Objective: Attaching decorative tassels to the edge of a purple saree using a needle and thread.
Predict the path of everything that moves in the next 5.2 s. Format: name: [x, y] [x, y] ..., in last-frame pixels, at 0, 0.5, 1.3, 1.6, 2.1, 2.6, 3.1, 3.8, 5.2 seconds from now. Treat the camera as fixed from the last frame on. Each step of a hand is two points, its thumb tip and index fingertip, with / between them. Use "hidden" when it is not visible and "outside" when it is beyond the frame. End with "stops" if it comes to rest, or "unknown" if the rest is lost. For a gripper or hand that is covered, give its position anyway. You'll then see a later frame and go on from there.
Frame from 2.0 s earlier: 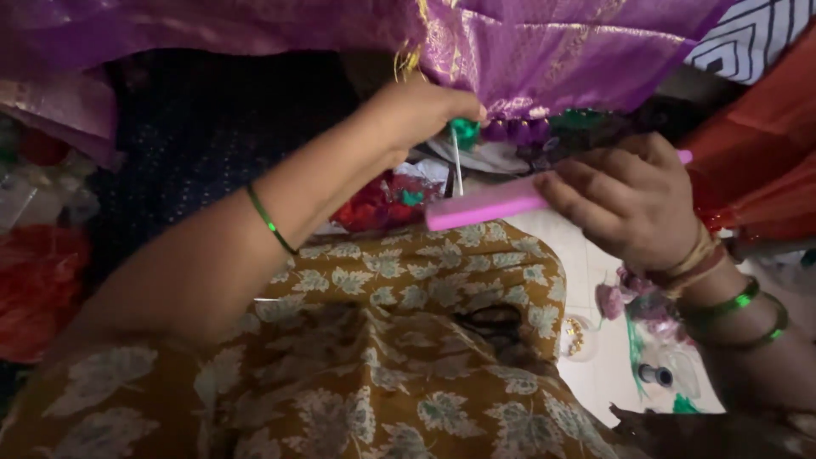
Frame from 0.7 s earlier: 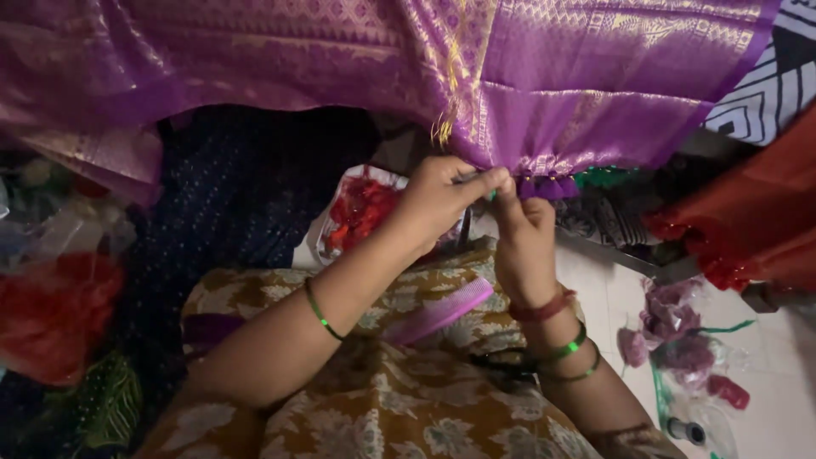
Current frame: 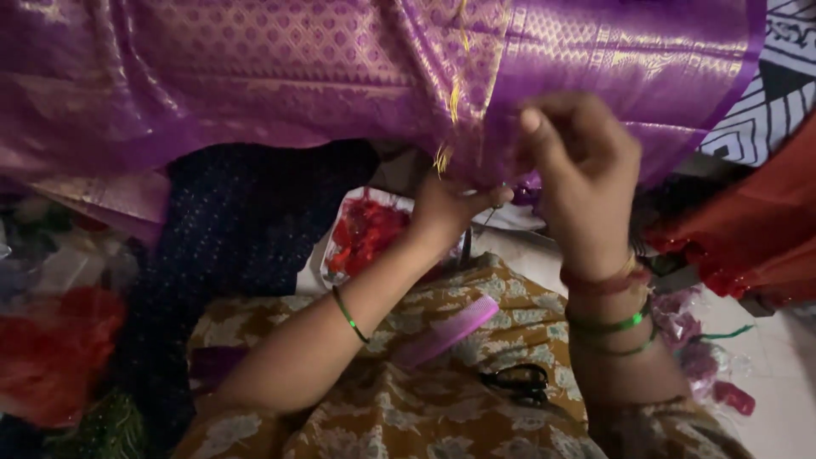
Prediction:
purple saree with gold pattern: [440, 79] [444, 79] [449, 83] [457, 82] [451, 109] [443, 103] [445, 108] [456, 116] [450, 98]
small green tassel: hidden hidden hidden [504, 197] [493, 203] [493, 203] [493, 204] [490, 221] hidden
left hand: [507, 192]/[503, 171] [518, 198]/[495, 198] [512, 196]/[503, 195] [498, 185]/[509, 186] [484, 184]/[494, 185] [486, 200]/[486, 202] [486, 186]/[501, 190] [495, 202]/[487, 215] [471, 199]/[472, 189]
right hand: [527, 119]/[526, 117] [488, 96]/[478, 91] [509, 160]/[512, 157] [515, 246]/[517, 244] [794, 270]/[760, 277] [490, 258]/[470, 204] [537, 275]/[548, 235] [557, 198]/[558, 194] [500, 212]/[483, 209]

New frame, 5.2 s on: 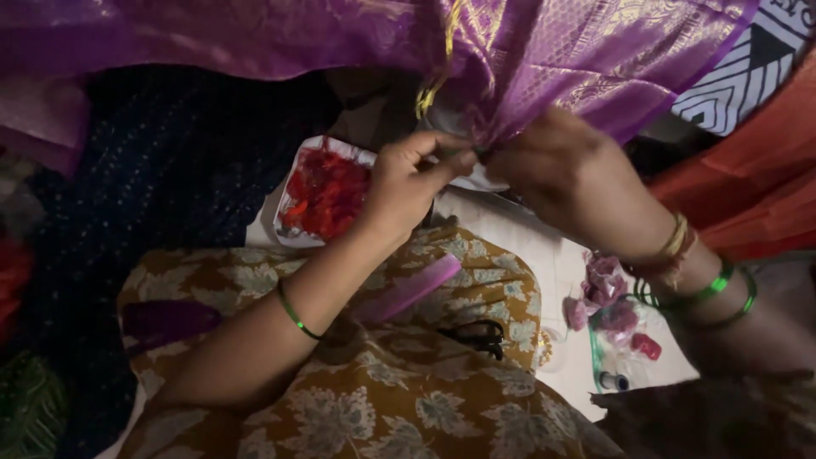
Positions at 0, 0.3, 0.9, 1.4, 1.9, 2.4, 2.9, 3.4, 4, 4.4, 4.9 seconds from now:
purple saree with gold pattern: [459, 45] [462, 41] [467, 47] [472, 44] [487, 51] [485, 54] [478, 53] [474, 47] [483, 50] [493, 50] [494, 53]
small green tassel: hidden hidden hidden [466, 150] [480, 154] [483, 153] hidden hidden hidden hidden [477, 155]
left hand: [471, 161]/[472, 151] [457, 159]/[457, 149] [471, 158]/[472, 151] [493, 161]/[489, 148] [486, 162]/[474, 156] [483, 162]/[469, 156] [486, 159]/[480, 150] [473, 158]/[472, 152] [475, 163]/[473, 156] [480, 166]/[474, 164] [483, 192]/[481, 179]
right hand: [508, 177]/[492, 171] [470, 111]/[469, 117] [509, 155]/[493, 150] [524, 126]/[525, 120] [509, 146]/[502, 146] [499, 141]/[496, 147] [494, 160]/[499, 152] [502, 155]/[499, 135] [494, 163]/[497, 150] [517, 150]/[521, 152] [494, 166]/[497, 163]

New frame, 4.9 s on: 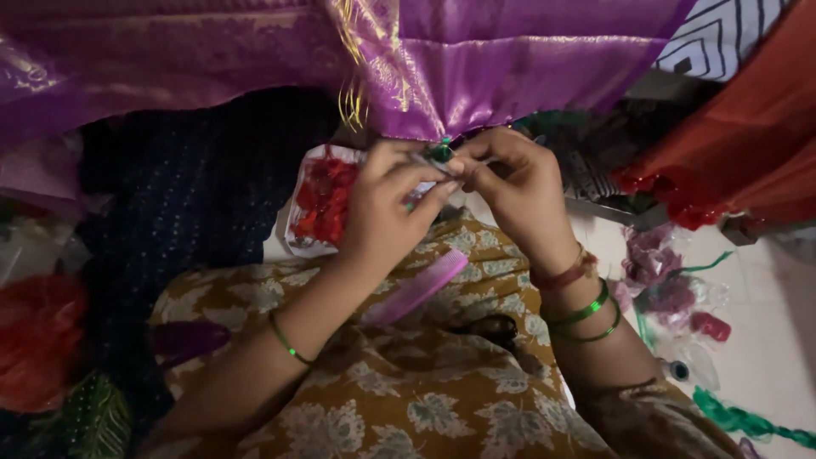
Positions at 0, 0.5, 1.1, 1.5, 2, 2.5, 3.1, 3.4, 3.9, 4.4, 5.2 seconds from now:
black-handled scissors: [479, 328] [479, 328] [479, 328] [479, 328] [479, 328] [479, 328] [479, 328] [450, 342] [529, 341] [498, 201] [549, 161]
purple saree with gold pattern: [414, 54] [415, 50] [395, 48] [389, 47] [396, 52] [399, 60] [406, 67] stops
small green tassel: [440, 153] [445, 158] [441, 145] [442, 148] [442, 151] [443, 155] [430, 123] [430, 123] [436, 101] [415, 111] [424, 110]
left hand: [450, 190]/[446, 178] [427, 151]/[433, 147] [427, 128]/[426, 132] [436, 140]/[434, 136] [441, 151]/[431, 154] [416, 121]/[411, 120] [432, 163]/[430, 160] [419, 145]/[414, 140] [413, 113]/[403, 121] [393, 121]/[381, 133] [413, 135]/[417, 136]
right hand: [456, 163]/[459, 159] [472, 160]/[467, 149] [464, 165]/[454, 155] [447, 135]/[456, 86] [458, 148]/[451, 137] [483, 134]/[494, 136] [445, 211]/[440, 202] [488, 366]/[477, 347] [555, 379]/[546, 364] [525, 256]/[534, 258] [597, 224]/[622, 187]

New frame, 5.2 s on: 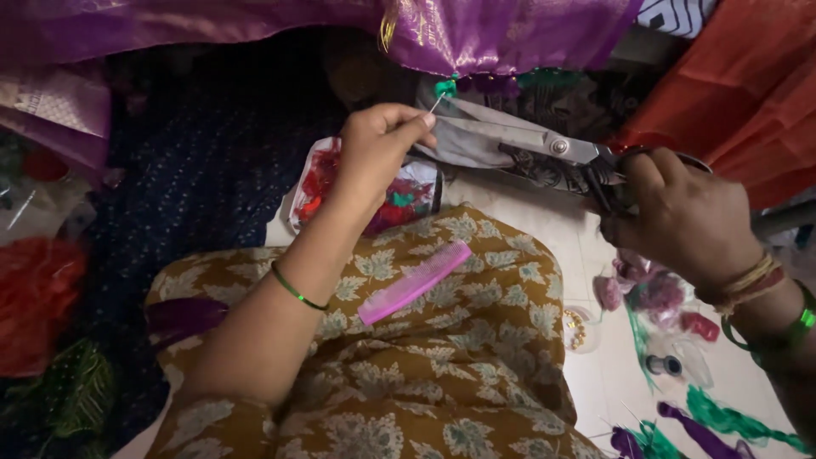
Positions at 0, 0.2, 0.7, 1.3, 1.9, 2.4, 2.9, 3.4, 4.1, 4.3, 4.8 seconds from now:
black-handled scissors: [567, 149] [568, 146] [557, 135] [508, 268] [504, 289] [504, 289] [470, 310] [505, 323] [569, 177] [546, 149] [513, 127]
purple saree with gold pattern: [440, 28] [440, 28] [440, 28] [440, 28] [440, 28] [397, 38] [369, 45] [413, 25] stops
small green tassel: [445, 88] [445, 88] [445, 88] [445, 88] [445, 88] [445, 88] [445, 88] [428, 101] [432, 93] [426, 89] [422, 92]
left hand: [429, 118]/[433, 121] [429, 124]/[433, 126] [432, 134]/[433, 138] [381, 212]/[386, 212] [354, 106]/[352, 80] [226, 37]/[248, 21] [172, 34]/[187, 34] [457, 64]/[447, 43] [433, 99]/[444, 99] [427, 109]/[440, 109] [419, 112]/[431, 115]
right hand: [609, 214]/[637, 178] [612, 210]/[635, 170] [602, 193]/[627, 169] [546, 301]/[539, 283] [572, 271]/[563, 270] [590, 310]/[600, 311] [498, 347]/[488, 315] [523, 357]/[529, 340] [599, 240]/[597, 216] [575, 210]/[598, 194] [542, 190]/[555, 146]

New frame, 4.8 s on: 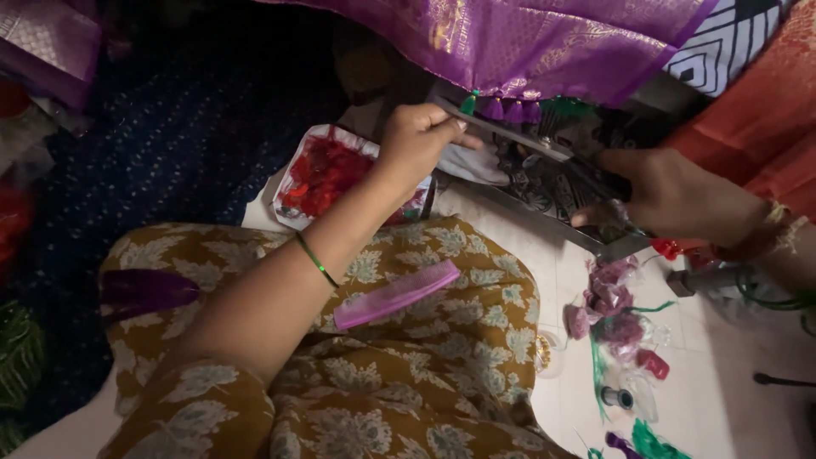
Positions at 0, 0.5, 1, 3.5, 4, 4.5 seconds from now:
black-handled scissors: [558, 153] [553, 227] [478, 330] hidden [466, 337] [466, 337]
purple saree with gold pattern: [472, 41] [472, 41] outside hidden hidden [431, 32]
small green tassel: [468, 105] [469, 96] [495, 90] [562, 135] stops
left hand: [462, 122]/[472, 128] [443, 140]/[436, 119] [503, 61]/[499, 85] unknown
right hand: [573, 218]/[586, 178] [575, 261]/[573, 247] [538, 355]/[528, 343] unknown

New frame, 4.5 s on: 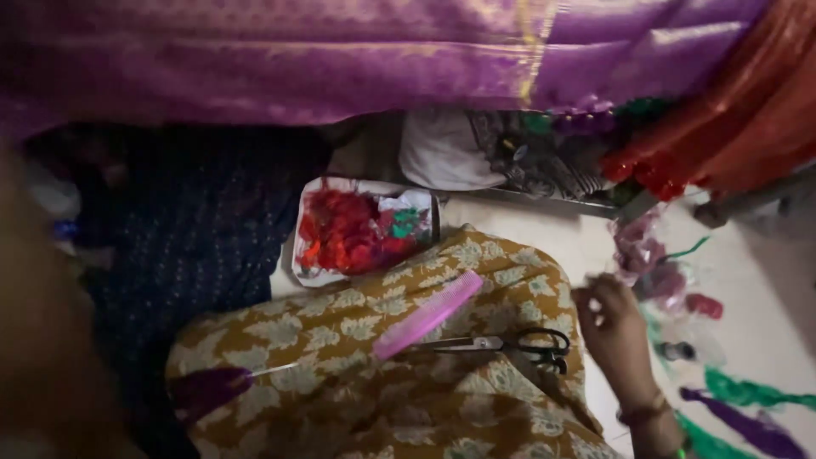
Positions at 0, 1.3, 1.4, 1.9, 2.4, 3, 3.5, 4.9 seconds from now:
pink comb: [428, 315] [428, 315] [428, 315] [428, 315] [428, 315] [428, 315] [428, 315] [422, 282]
left hand: [107, 48]/[139, 69] [386, 208]/[387, 207] [363, 217]/[363, 216] [197, 264]/[195, 257] [277, 322]/[280, 306] [425, 344]/[417, 354] [410, 361]/[409, 371] unknown
right hand: [578, 291]/[579, 283] [634, 311]/[639, 314] [609, 324]/[607, 323] [602, 268]/[605, 277] [559, 274]/[558, 269] [646, 324]/[653, 322] [691, 347]/[704, 348] [448, 287]/[421, 261]

